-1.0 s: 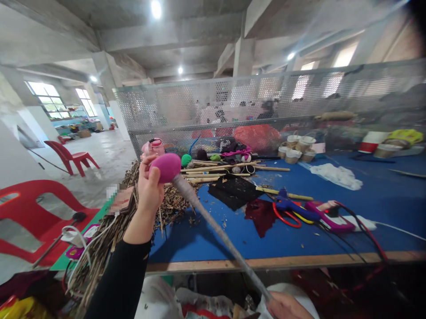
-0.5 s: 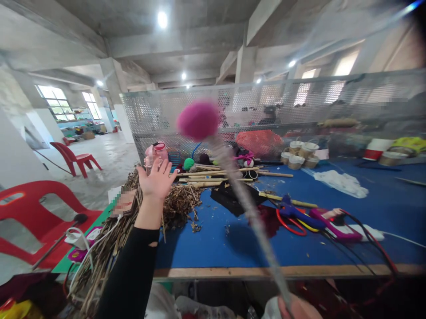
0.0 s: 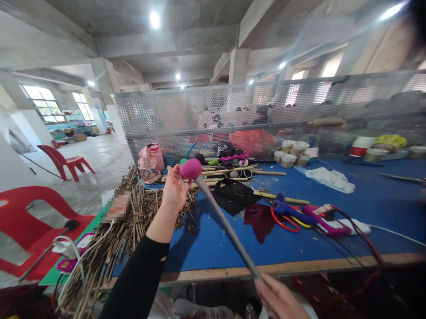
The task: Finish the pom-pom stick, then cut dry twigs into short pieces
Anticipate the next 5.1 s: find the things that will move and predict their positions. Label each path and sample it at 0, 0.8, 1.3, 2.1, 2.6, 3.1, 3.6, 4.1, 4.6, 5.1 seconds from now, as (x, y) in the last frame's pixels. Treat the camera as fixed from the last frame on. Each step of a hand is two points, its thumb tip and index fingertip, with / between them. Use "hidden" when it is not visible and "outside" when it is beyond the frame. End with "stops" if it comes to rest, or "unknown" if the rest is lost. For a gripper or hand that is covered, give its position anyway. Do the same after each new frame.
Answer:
pink pom-pom stick: (191, 169) (229, 92) (234, 112) (241, 124) (251, 136) (266, 126) (182, 144) (189, 195) (200, 214) (201, 220)
left hand: (168, 166)/(179, 164) (238, 244)/(239, 255) (228, 252)/(238, 282) (231, 247)/(236, 263) (226, 272)/(232, 299) (249, 294)/(252, 301) (227, 207)/(227, 213) (211, 199)/(206, 206) (208, 220)/(200, 202) (209, 227)/(196, 210)
right hand: (257, 279)/(260, 292) (225, 169)/(226, 182) (233, 165)/(227, 180) (241, 166)/(235, 180) (254, 153)/(244, 163) (255, 134)/(251, 143) (243, 259)/(235, 251) unknown

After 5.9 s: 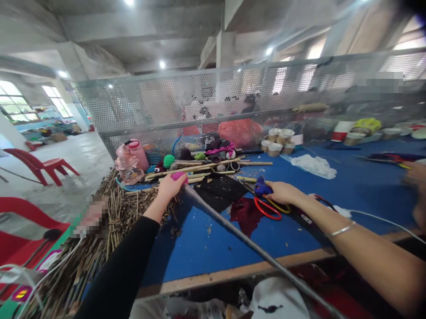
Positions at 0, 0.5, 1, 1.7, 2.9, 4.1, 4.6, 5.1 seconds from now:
pink pom-pom stick: (178, 178) (183, 179) (180, 175) (193, 221) (198, 227) (172, 225) (197, 266) (178, 262)
blue hot glue gun: (264, 188) (270, 169) (266, 167) (266, 181) stops
left hand: (185, 176)/(178, 178) (189, 178)/(180, 180) (186, 175)/(179, 174) (189, 231)/(185, 210) (168, 226)/(197, 225) (159, 228)/(164, 210) (186, 278)/(196, 235) (157, 273)/(181, 229)
right hand: (266, 196)/(262, 187) (267, 171)/(268, 168) (258, 173)/(259, 168) (261, 311)/outside (256, 306)/outside (260, 293)/(256, 277) (210, 295)/(211, 294) (201, 267)/(199, 289)

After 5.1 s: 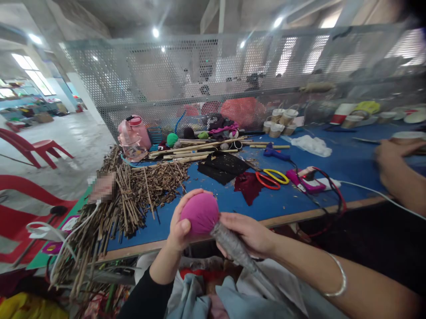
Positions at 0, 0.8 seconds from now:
pink pom-pom stick: (200, 214) (124, 152)
left hand: (187, 218)/(199, 190) (155, 161)/(157, 162)
right hand: (221, 217)/(217, 235) (232, 227)/(237, 237)

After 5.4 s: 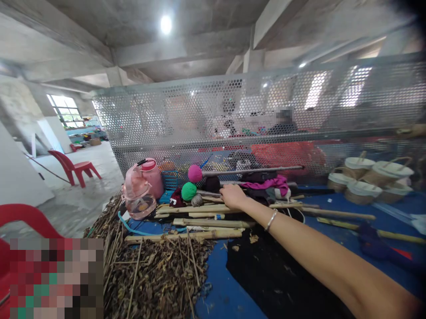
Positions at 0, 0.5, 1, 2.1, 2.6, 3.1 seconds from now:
green pom-pom stick: (189, 191) (203, 153) (209, 163) (201, 166) (187, 149) (179, 150)
dark patterned fabric scrap: (256, 178) (256, 178) (256, 178) (268, 170) (265, 179) (261, 191)
right hand: (221, 196)/(222, 196) (237, 160)/(234, 157) (241, 169)/(241, 168) (277, 177)/(272, 173) (230, 197)/(232, 183) (186, 191)/(187, 187)

